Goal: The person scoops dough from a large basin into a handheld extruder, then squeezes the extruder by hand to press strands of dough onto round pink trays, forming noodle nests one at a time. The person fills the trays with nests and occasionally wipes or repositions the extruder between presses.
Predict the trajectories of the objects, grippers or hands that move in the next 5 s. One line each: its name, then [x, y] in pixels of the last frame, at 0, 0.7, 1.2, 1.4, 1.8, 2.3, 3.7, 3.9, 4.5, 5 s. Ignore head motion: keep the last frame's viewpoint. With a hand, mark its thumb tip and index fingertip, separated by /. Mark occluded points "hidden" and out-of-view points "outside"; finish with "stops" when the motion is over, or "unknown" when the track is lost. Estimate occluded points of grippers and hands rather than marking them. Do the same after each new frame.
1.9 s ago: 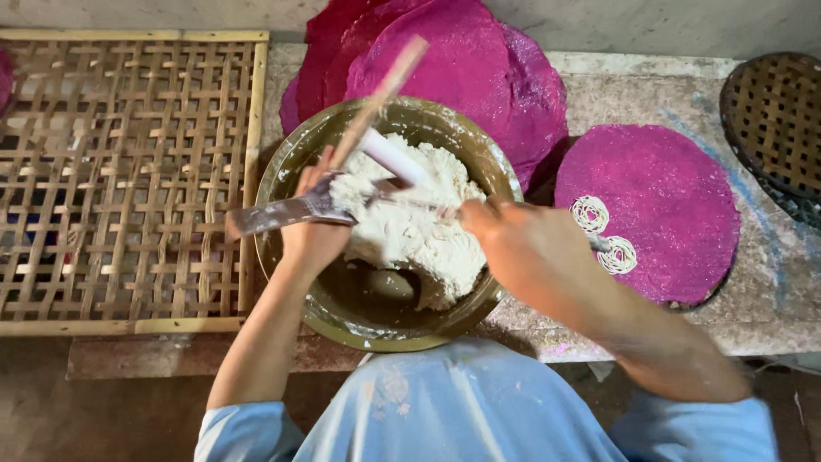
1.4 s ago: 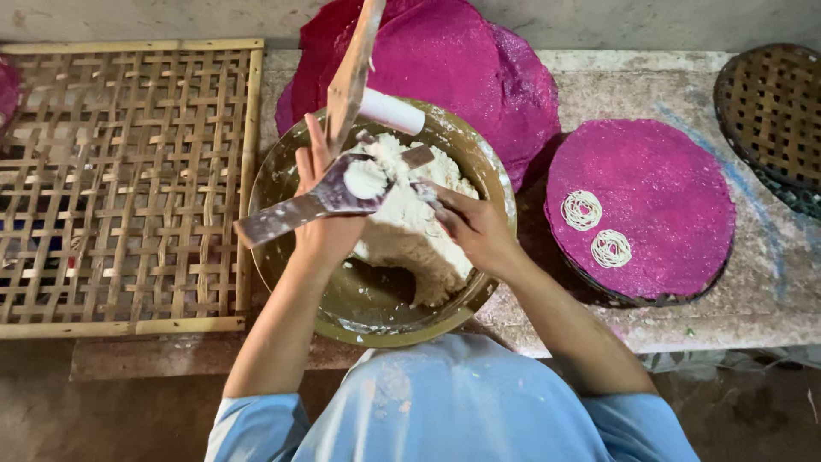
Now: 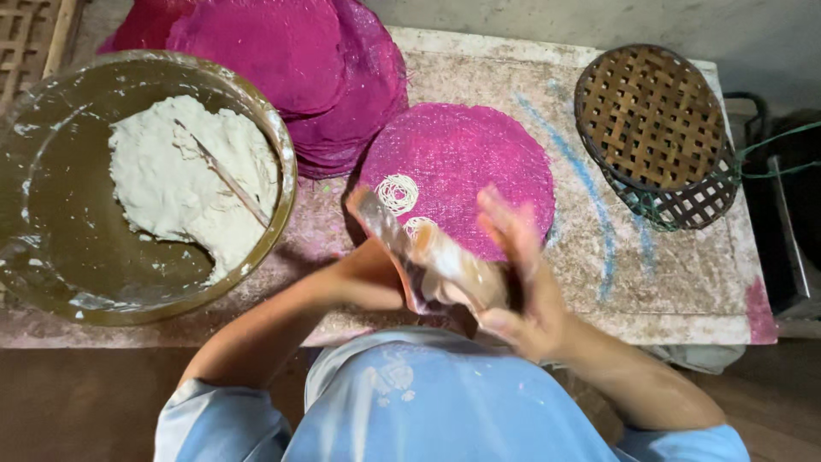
wooden hand-press noodle extruder: [430, 263] [517, 209] [442, 222] [446, 207] [439, 172] [429, 165] [450, 160] [434, 124] [431, 128] [447, 117]
round tray lined with pink mesh: [458, 182] [459, 202] [461, 190] stops
left hand: [443, 310]/[466, 274] [372, 185]/[374, 168] [338, 157]/[370, 132] [359, 132]/[392, 99] [350, 111]/[356, 93] [333, 97]/[350, 97] [337, 76]/[387, 66] [335, 50]/[361, 56] [334, 59]/[359, 65] [381, 80]/[414, 96]
right hand: [489, 315]/[518, 221] [540, 296]/[501, 251] [521, 246]/[473, 271] [519, 223]/[479, 264] [497, 194]/[493, 241] [478, 188]/[486, 230] [502, 169]/[486, 219] [479, 140]/[486, 184] [473, 137]/[487, 179] [488, 127]/[496, 161]

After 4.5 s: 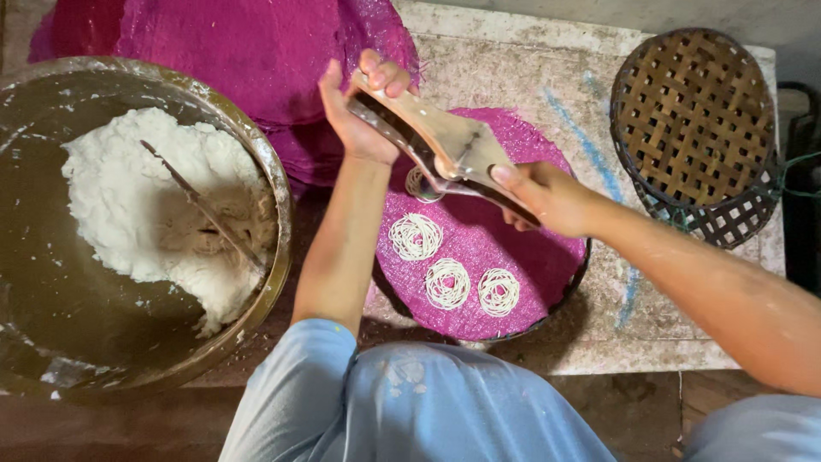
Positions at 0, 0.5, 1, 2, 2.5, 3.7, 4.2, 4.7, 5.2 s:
wooden hand-press noodle extruder: [452, 154] [469, 136] [509, 123] [493, 112] [516, 100] [544, 135] [557, 136] [576, 118] [615, 106]
left hand: [334, 65]/[366, 74] [390, 80]/[428, 97] [393, 114]/[405, 99] [401, 11]/[424, 34] [451, 45]/[476, 48] [468, 42]/[487, 70] [480, 47]/[497, 69] [522, 72]/[546, 119] [491, 126]/[500, 93]
right hand: [502, 168]/[511, 209] [519, 154]/[524, 187] [559, 150]/[533, 192] [544, 126]/[541, 168] [565, 119]/[569, 156] [591, 157]/[586, 186] [601, 153]/[605, 185] [618, 143]/[615, 171] [633, 153]/[618, 166]

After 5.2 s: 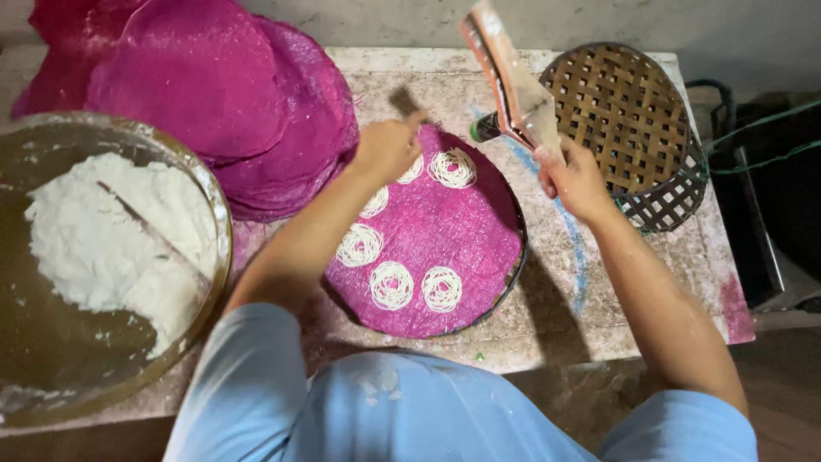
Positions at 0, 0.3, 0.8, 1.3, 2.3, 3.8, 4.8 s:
wooden hand-press noodle extruder: [520, 109] [475, 164] [240, 251] [174, 272] [75, 190] [47, 311] [141, 319]
left hand: [420, 141]/[425, 113] [365, 213]/[373, 153] [141, 390]/[95, 351] outside outside outside/[44, 303] [100, 374]/[134, 348]
right hand: [542, 147]/[537, 161] [515, 205]/[460, 239] [283, 291]/[262, 356] [226, 319]/[187, 389] [113, 216]/[170, 201] [133, 336]/[125, 323] [35, 383]/outside

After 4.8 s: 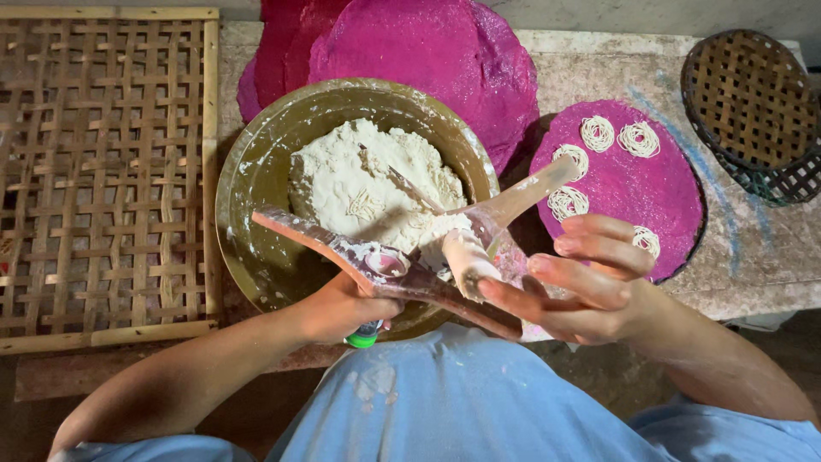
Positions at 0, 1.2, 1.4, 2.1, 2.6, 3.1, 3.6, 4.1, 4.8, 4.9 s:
wooden hand-press noodle extruder: [417, 263] [336, 233] [293, 229] [276, 232] [298, 221] [369, 217] [328, 168] [323, 166] [327, 203] [341, 209]
long thin dough spatula: [421, 195] [421, 195] [426, 198] [448, 253] [480, 283] [457, 210] [415, 212] [402, 216] [487, 206] [481, 204]
left hand: [393, 309]/[407, 289] [341, 273]/[343, 261] [323, 258]/[317, 247] [310, 247]/[293, 223] [328, 229]/[298, 187] [393, 236]/[381, 186] [333, 177]/[306, 131] [345, 175]/[314, 126] [350, 221]/[335, 177] [362, 229]/[345, 184]
right hand: [489, 286]/[488, 300] [439, 217]/[447, 210] [435, 214]/[443, 190] [476, 257]/[435, 252] [517, 279]/[475, 279] [464, 225]/[440, 214] [424, 232]/[401, 195] [414, 229]/[396, 197] [482, 229]/[455, 208] [471, 223]/[448, 199]

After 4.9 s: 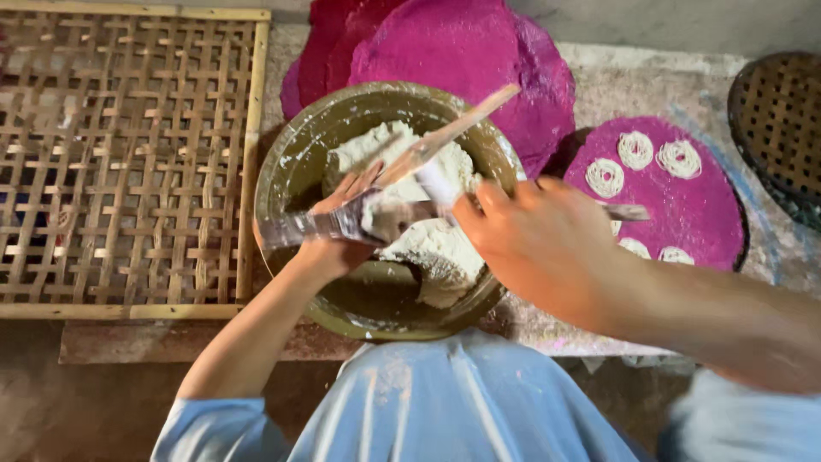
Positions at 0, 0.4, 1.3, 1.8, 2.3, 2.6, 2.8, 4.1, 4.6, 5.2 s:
wooden hand-press noodle extruder: [372, 208] [370, 194] [347, 166] [362, 162] [391, 178] [610, 278] [678, 316] [687, 194] [696, 184] [703, 161]
long thin dough spatula: [513, 212] [513, 205] [458, 185] [444, 207] [458, 210] stops
left hand: [391, 229]/[378, 183] [394, 214]/[382, 164] [362, 187]/[355, 131] [379, 171]/[345, 110] [395, 221]/[401, 194] [577, 313]/[579, 284] [656, 326]/[659, 303] [600, 123]/[621, 136] [610, 112]/[630, 125] [629, 213]/[618, 179]
right hand: [502, 229]/[481, 204] [491, 224]/[475, 201] [480, 218]/[459, 178] [446, 219]/[435, 187] [509, 207]/[510, 141] [775, 275]/outside [782, 354]/[803, 349] [740, 209]/[731, 251] [740, 198]/[739, 235] [757, 193]/[726, 218]

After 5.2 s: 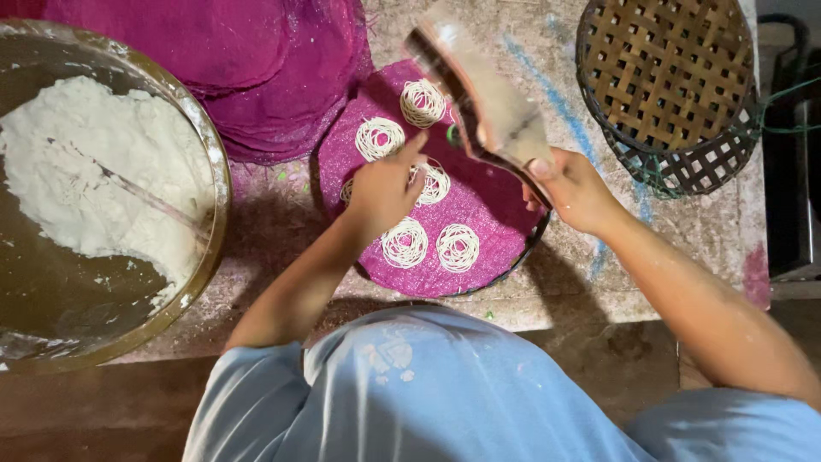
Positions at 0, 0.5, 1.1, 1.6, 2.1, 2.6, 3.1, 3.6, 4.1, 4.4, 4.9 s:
wooden hand-press noodle extruder: [494, 118] [607, 166] [557, 199] [554, 205] [566, 177] [448, 150] [441, 141] [452, 128] [463, 120] [502, 122] [495, 128]
left hand: [427, 181]/[422, 138] [407, 188]/[417, 170] [458, 271]/[452, 222] [502, 287]/[535, 286] [474, 218]/[464, 124] [315, 61]/[353, 87] [307, 52]/[347, 81] [345, 57]/[380, 65] [406, 116]/[422, 123] [382, 96]/[416, 82] [396, 34]/[427, 68]
right hand: [539, 160]/[527, 187] [648, 236]/[552, 220] [553, 271]/[526, 291] [543, 299]/[522, 301] [600, 224]/[507, 243] [502, 167]/[514, 206] [491, 157]/[499, 188] [505, 146]/[507, 170] [509, 148]/[510, 164] [550, 155]/[538, 192] [545, 150]/[545, 182]

